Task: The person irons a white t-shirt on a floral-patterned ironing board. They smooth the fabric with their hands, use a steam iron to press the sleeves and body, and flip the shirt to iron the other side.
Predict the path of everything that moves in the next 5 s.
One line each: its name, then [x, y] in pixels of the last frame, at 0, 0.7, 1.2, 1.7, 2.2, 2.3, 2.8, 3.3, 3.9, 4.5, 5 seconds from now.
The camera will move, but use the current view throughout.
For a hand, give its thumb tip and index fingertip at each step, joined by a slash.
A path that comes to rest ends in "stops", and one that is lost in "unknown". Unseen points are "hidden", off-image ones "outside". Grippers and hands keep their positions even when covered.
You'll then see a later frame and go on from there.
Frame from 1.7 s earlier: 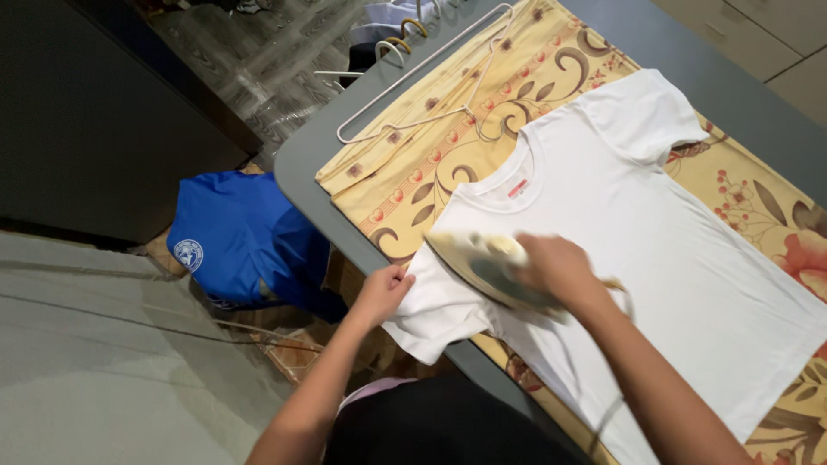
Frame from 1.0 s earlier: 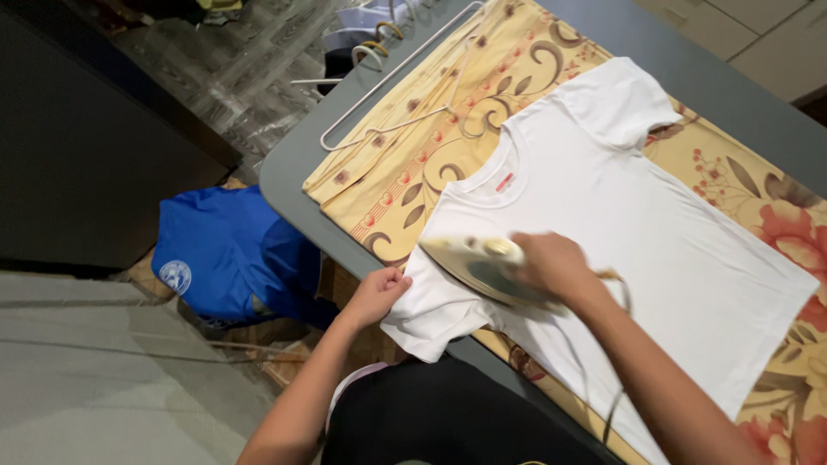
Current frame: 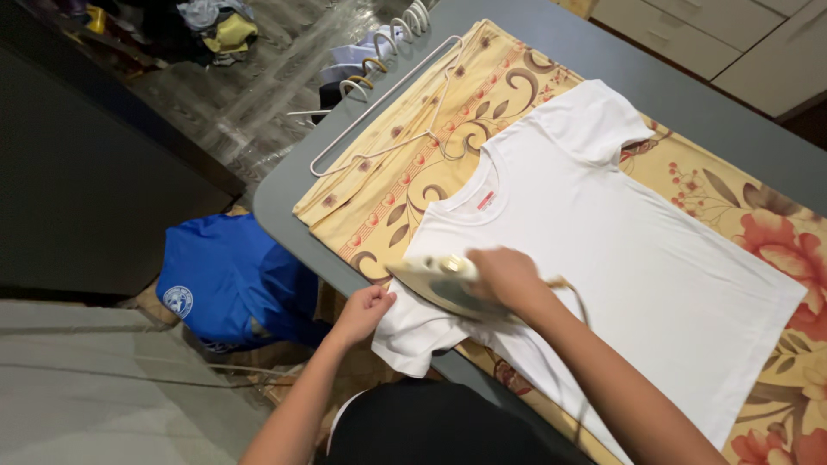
cream steam iron: [452, 284] [460, 226] [462, 220] [456, 231] [542, 291] [543, 273] [501, 232] [517, 203] [489, 205] [514, 216] [525, 203]
white t-shirt: [601, 258] [600, 254] [599, 250] [594, 247] [594, 249] [593, 237] [604, 240] [608, 230] [599, 234] [605, 235] [608, 238]
left hand: [393, 296]/[388, 308] [403, 267]/[396, 279] [403, 264]/[396, 275] [402, 262]/[395, 277] [415, 239]/[402, 259] [428, 225]/[414, 239] [431, 213]/[423, 222] stops
right hand: [468, 286]/[474, 267] [478, 222]/[478, 209] [474, 217]/[481, 203] [472, 225]/[475, 215] [565, 296]/[571, 282] [569, 277]/[572, 266] [516, 231]/[525, 215] [536, 197]/[538, 182] [506, 205]/[513, 194] [529, 207]/[536, 188] [543, 199]/[550, 187]

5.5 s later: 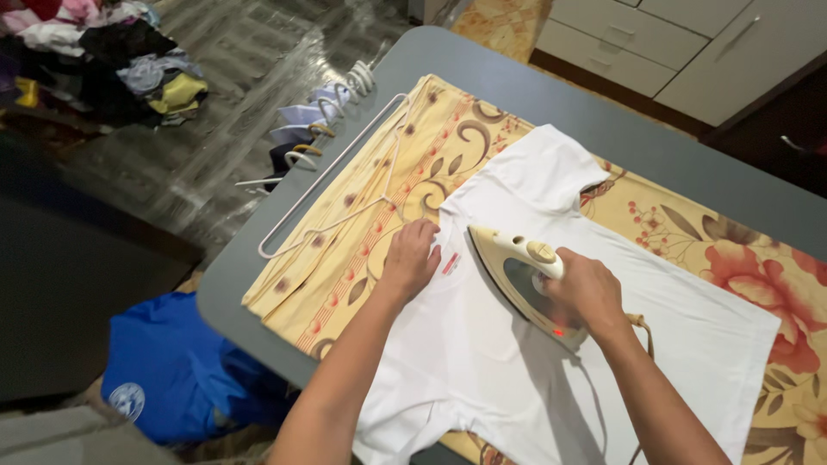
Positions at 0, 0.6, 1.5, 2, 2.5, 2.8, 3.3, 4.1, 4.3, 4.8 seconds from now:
cream steam iron: [527, 284] [500, 236] [490, 236] [514, 241] [508, 205] [504, 200] [497, 200] [512, 232] [496, 213] [498, 216]
white t-shirt: [562, 316] [555, 301] [550, 309] stops
left hand: [437, 249]/[435, 231] [427, 231]/[430, 224] [419, 233]/[419, 202] [425, 233]/[443, 203] [428, 233]/[442, 208] [427, 234]/[441, 209] [428, 234]/[442, 209] [427, 232]/[433, 198] stops
right hand: [552, 284]/[550, 263] [514, 233]/[519, 220] [507, 230]/[510, 215] [532, 236]/[537, 219] [523, 199]/[537, 192] [517, 193]/[536, 189] [507, 190]/[522, 183] [526, 228]/[528, 214] [511, 206]/[513, 192] [510, 210]/[514, 199]

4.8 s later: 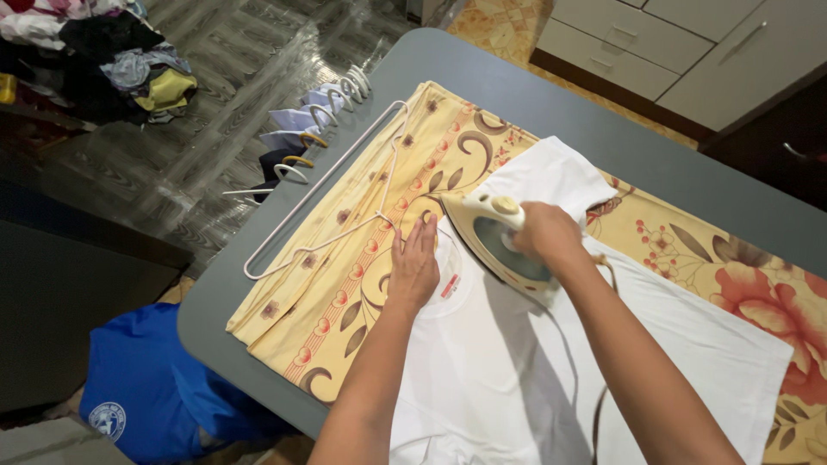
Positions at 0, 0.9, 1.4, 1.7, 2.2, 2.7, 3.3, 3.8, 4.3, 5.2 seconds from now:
cream steam iron: [501, 243] [508, 240] [508, 237] [505, 266] [517, 288] [589, 301] [593, 281] [630, 350] [613, 297] [593, 353]
left hand: [426, 255]/[433, 217] [425, 259]/[444, 233] [426, 259]/[446, 234] [426, 258]/[428, 220] [439, 258]/[434, 221] [461, 267]/[463, 235] [459, 268]/[462, 238] [480, 256]/[469, 225] stops
right hand: [515, 237]/[519, 224] [519, 232]/[538, 224] [520, 227]/[537, 220] [517, 256]/[526, 244] [538, 286]/[543, 267] [609, 295]/[619, 276] [614, 283]/[618, 267] [640, 345]/[663, 337] [622, 285]/[647, 284] [607, 353]/[628, 338]

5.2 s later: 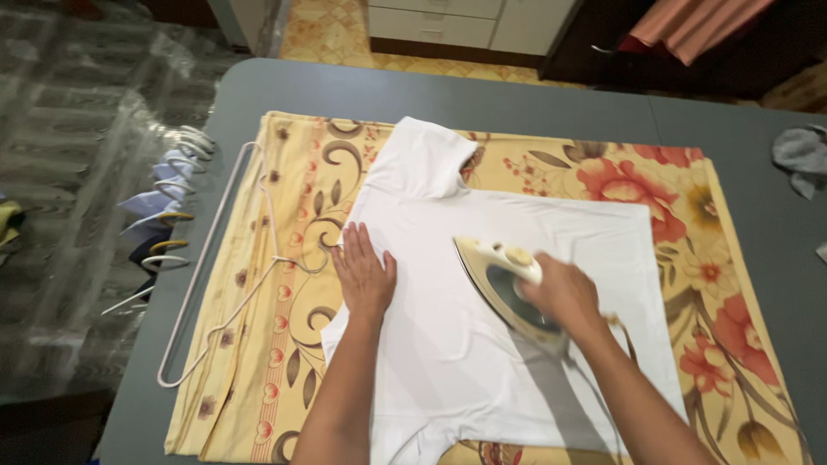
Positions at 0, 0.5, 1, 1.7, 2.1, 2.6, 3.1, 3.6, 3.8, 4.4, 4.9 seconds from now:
cream steam iron: [512, 289] [469, 232] [450, 233] [490, 322] [499, 357] [567, 415] [586, 449] outside [586, 459] outside outside
white t-shirt: [472, 310] [472, 310] [472, 310] [531, 337] [524, 313] [524, 311] [513, 319] [501, 314] stops
left hand: [385, 254]/[359, 225] [381, 254]/[352, 226] [378, 267]/[363, 248] outside/[480, 453] outside/[462, 462] outside outside [339, 395]/[314, 394] [337, 399]/[325, 403] [335, 399]/[311, 379] [332, 400]/[309, 382]
right hand: [521, 284]/[532, 264] [480, 227]/[480, 207] [462, 227]/[455, 212] [506, 313]/[492, 292] [517, 349]/[493, 328] [587, 406]/[570, 387] [610, 439]/[590, 418] outside/[615, 455] [600, 453]/[594, 423] outside/[566, 455] outside

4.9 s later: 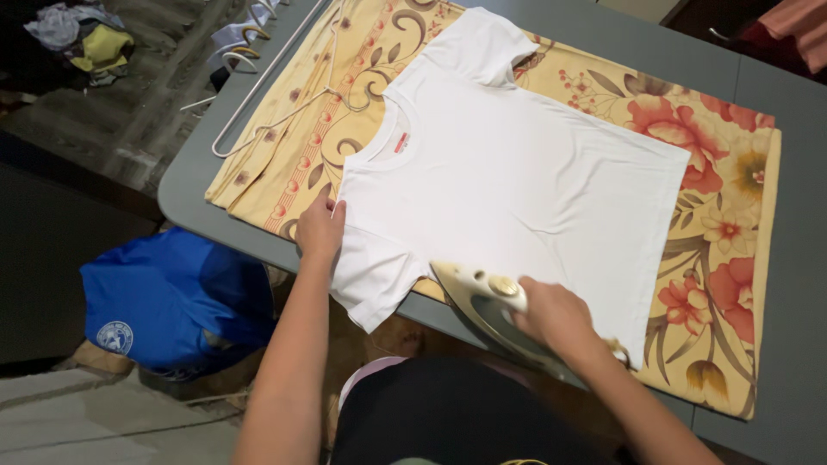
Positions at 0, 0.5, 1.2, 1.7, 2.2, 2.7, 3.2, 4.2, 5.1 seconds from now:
cream steam iron: [499, 315] [491, 303] [455, 221] [484, 172] [492, 263] [615, 300] [574, 298] [629, 339] [706, 362]
left hand: [343, 204]/[329, 186] [342, 206]/[330, 192] [343, 205]/[333, 208] [350, 165]/[343, 172] [429, 203]/[407, 175] [459, 219]/[441, 189] [461, 260]/[450, 236] [483, 290]/[461, 264] [525, 269]/[497, 237]
right hand: [510, 311]/[519, 302] [502, 298]/[511, 280] [467, 215]/[473, 198] [496, 162]/[507, 151] [504, 266]/[521, 250] [631, 305]/[634, 288] [601, 299]/[588, 277] [652, 344]/[643, 326] [731, 369]/[719, 341]

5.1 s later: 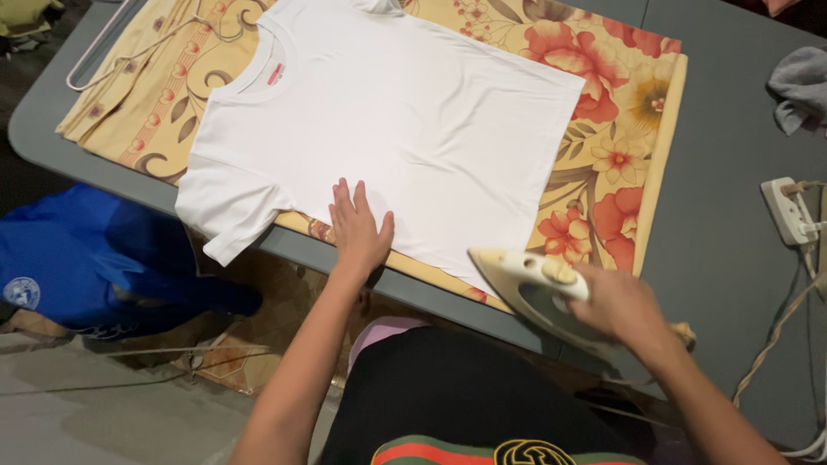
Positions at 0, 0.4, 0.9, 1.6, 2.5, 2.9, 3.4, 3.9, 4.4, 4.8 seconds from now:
cream steam iron: [545, 297] [433, 235] [477, 254] [435, 161] [519, 199] [506, 190] [429, 133] [472, 142] [445, 147] [396, 188]
left hand: [390, 215]/[357, 182] [343, 200]/[324, 183] [339, 172]/[321, 152] [356, 95]/[352, 71] [352, 87]/[342, 55] [349, 88]/[341, 56] [343, 85]/[341, 58] stops
right hand: [564, 302]/[560, 276] [451, 232]/[449, 211] [479, 244]/[510, 242] [443, 130]/[474, 147] [539, 176]/[563, 190] [518, 163]/[541, 183] [435, 108]/[464, 122] [480, 115]/[508, 134] [452, 119]/[483, 137] [400, 179]/[430, 189]

